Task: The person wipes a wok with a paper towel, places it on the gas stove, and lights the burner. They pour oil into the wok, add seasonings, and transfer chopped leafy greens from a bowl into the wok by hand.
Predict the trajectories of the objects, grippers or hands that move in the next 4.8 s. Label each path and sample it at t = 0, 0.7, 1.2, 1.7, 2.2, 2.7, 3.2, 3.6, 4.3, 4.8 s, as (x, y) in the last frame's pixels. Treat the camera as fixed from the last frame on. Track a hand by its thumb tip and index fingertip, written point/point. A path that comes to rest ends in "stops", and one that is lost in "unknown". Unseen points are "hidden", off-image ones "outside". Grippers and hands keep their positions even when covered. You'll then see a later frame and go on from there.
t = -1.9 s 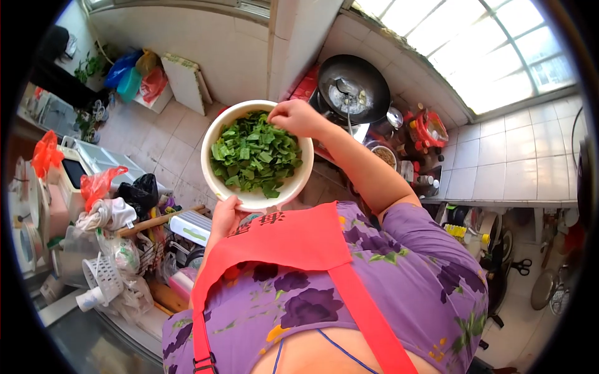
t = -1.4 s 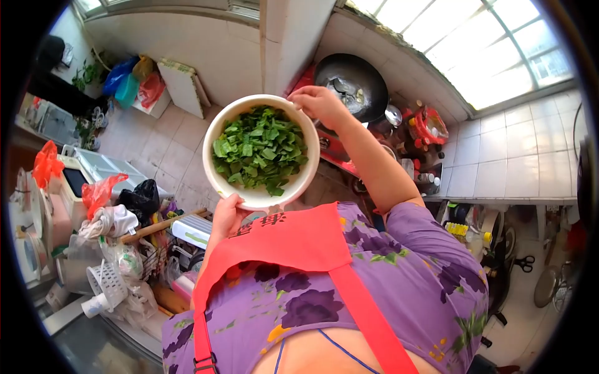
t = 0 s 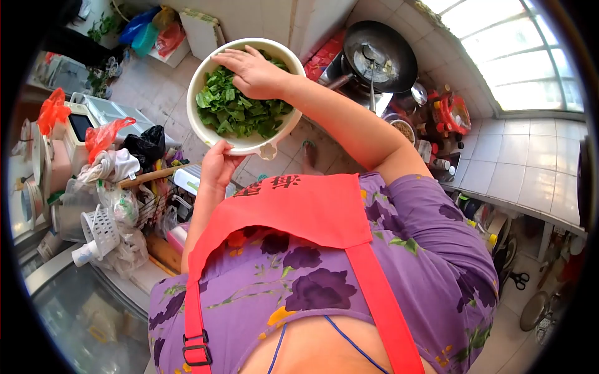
white plastic basin: (246, 97) (249, 110) (248, 110) (246, 111) (246, 111) (247, 110) (251, 109) (254, 111) (261, 94) (269, 87)
long-handled metal spatula: (372, 75) (377, 74) (418, 83) (400, 85) (415, 73) (392, 80) (412, 81) (398, 87) (397, 77) (420, 77)
chopped leafy greens: (241, 103) (250, 108) (249, 108) (247, 108) (247, 109) (248, 108) (252, 107) (256, 108) (262, 91) (270, 85)
left hand: (229, 144)/(237, 135) (230, 155)/(238, 146) (229, 156)/(237, 148) (227, 158)/(235, 149) (227, 160)/(234, 150) (227, 159)/(235, 152) (228, 158)/(236, 149) (229, 158)/(236, 148) (235, 143)/(245, 135) (239, 133)/(251, 129)
right hand: (239, 75)/(215, 60) (373, 100)/(378, 97) (421, 119)/(421, 118) (417, 124)/(418, 121) (421, 107)/(422, 105) (423, 123)/(423, 115) (428, 118)/(430, 116) (427, 130)/(426, 122) (428, 119)/(428, 107) (435, 111)/(437, 105)

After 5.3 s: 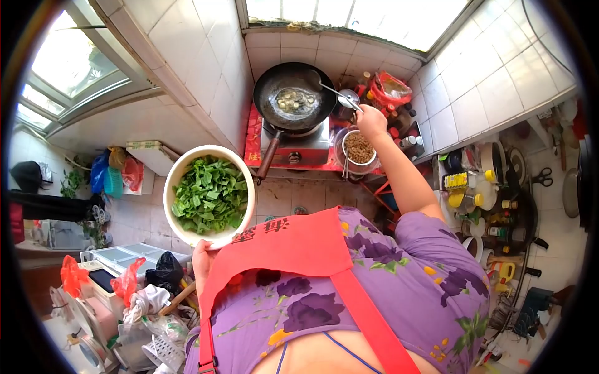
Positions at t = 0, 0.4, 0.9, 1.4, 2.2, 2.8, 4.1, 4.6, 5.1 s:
long-handled metal spatula: (335, 93) (312, 106) (337, 93) (329, 97) (329, 98) (332, 103) (311, 121) (309, 123) (295, 128)
left hand: (208, 244)/(216, 234) (203, 243)/(213, 234) (201, 239)/(209, 230) (201, 241)/(211, 232) (204, 240)/(214, 230) (205, 240)/(215, 231) (204, 235)/(213, 225) stops
right hand: (357, 112)/(358, 108) (344, 122)/(345, 120) (357, 116)/(361, 113) (347, 112)/(348, 112) (351, 122)/(353, 116) (348, 121)/(350, 119) (344, 165)/(336, 150) (335, 168)/(331, 152) (303, 175)/(304, 148)

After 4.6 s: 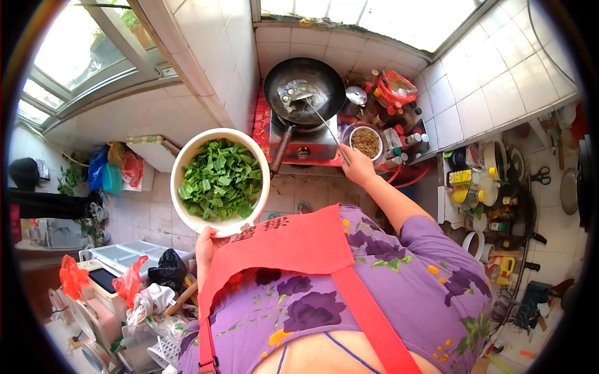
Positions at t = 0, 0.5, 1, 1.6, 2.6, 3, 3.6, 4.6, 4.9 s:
white plastic basin: (220, 182) (223, 181) (233, 182) (244, 182) (255, 159) (269, 143) (266, 138) (279, 143) (281, 149)
long-handled metal spatula: (320, 117) (307, 122) (292, 85) stops
chopped leafy greens: (220, 180) (222, 179) (223, 190) (233, 186) (247, 156) (262, 140) (264, 140) (270, 151) (274, 159)
left hand: (215, 231)/(221, 221) (216, 228)/(221, 217) (224, 228)/(224, 216) (231, 225)/(224, 210) (238, 204)/(239, 190) (249, 183)/(251, 172) (249, 180)/(251, 170) (256, 182)/(257, 170) (256, 188)/(258, 177)
right hand: (346, 162)/(342, 147) (316, 169)/(318, 142) (242, 210)/(212, 168) (251, 195)/(233, 171) (256, 142)/(246, 121) (276, 121)/(267, 101) (309, 67)/(312, 57) (272, 172)/(239, 143) (268, 171)/(244, 154)

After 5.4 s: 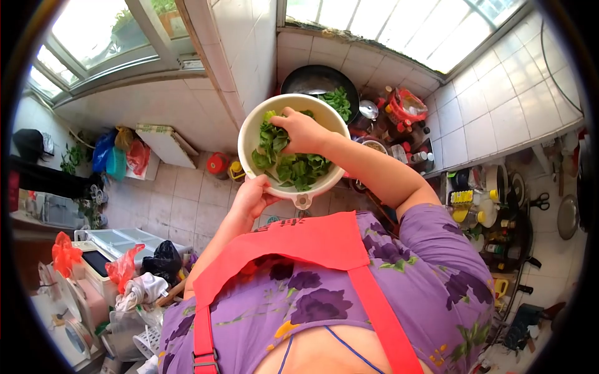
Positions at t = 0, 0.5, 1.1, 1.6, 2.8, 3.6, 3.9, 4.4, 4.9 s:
white plastic basin: (294, 146) (289, 141) (268, 162) (286, 152) (294, 151) (292, 146) (287, 147) (282, 155) (289, 150)
chopped leafy greens: (284, 150) (294, 146) (273, 160) (286, 161) (273, 166) (276, 154) (294, 125) (316, 90) (322, 93)
left hand: (269, 183)/(269, 170) (266, 177)/(267, 167) (247, 203)/(247, 187) (259, 191)/(259, 174) (264, 188)/(262, 171) (268, 182)/(267, 170) (263, 183)/(265, 172) (259, 193)/(258, 181) (266, 188)/(263, 175)
right hand: (284, 150)/(270, 122) (309, 74)/(315, 48) (310, 94)/(318, 76) (279, 130)/(272, 121) (290, 193)/(275, 156) (288, 158)/(279, 140) (296, 127)/(290, 112) (311, 89)/(322, 75) (298, 149)/(289, 120)

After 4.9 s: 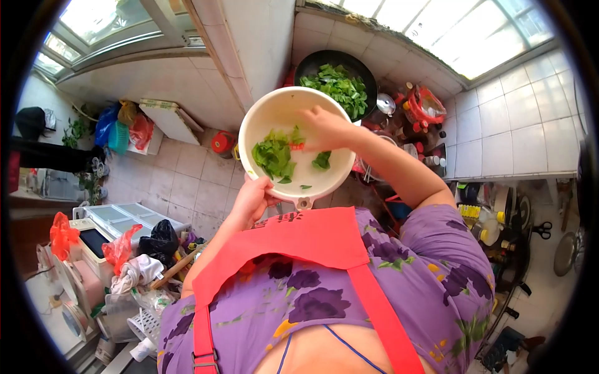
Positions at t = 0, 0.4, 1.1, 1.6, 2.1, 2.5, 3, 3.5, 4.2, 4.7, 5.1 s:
white plastic basin: (297, 144) (309, 147) (305, 146) (294, 148) (298, 141) (303, 138) (302, 140) (308, 147) (291, 147) (305, 139) (306, 138)
right hand: (307, 145)/(300, 111) (295, 179)/(270, 150) (301, 172)/(285, 156) (340, 73)/(343, 60) (299, 139)/(293, 127) (320, 152)/(318, 143) (271, 171)/(267, 157) (281, 182)/(283, 177) (339, 73)/(341, 71) (288, 171)/(278, 163) (299, 151)/(295, 148)

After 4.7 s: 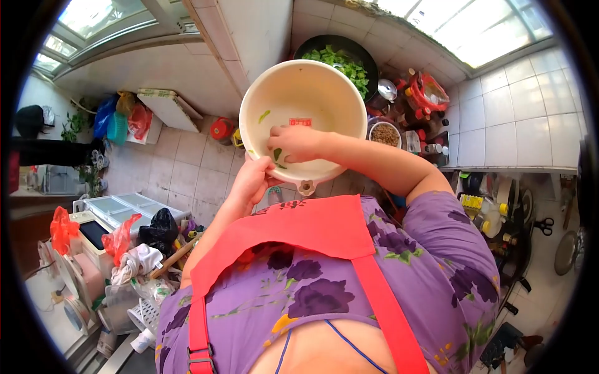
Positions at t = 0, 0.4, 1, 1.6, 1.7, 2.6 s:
white plastic basin: (302, 122) (303, 122) (311, 125) (308, 130) (328, 134) (422, 353)
left hand: (272, 164)/(268, 147) (274, 163)/(273, 146) (279, 163)/(281, 151) (276, 173)/(284, 160) (282, 171)/(292, 159) (399, 240)/(402, 233)
right hand: (286, 156)/(275, 148) (296, 135)/(293, 132) (295, 167)/(292, 165) (347, 83)/(351, 85) (367, 119)/(373, 114) (407, 371)/(407, 368)

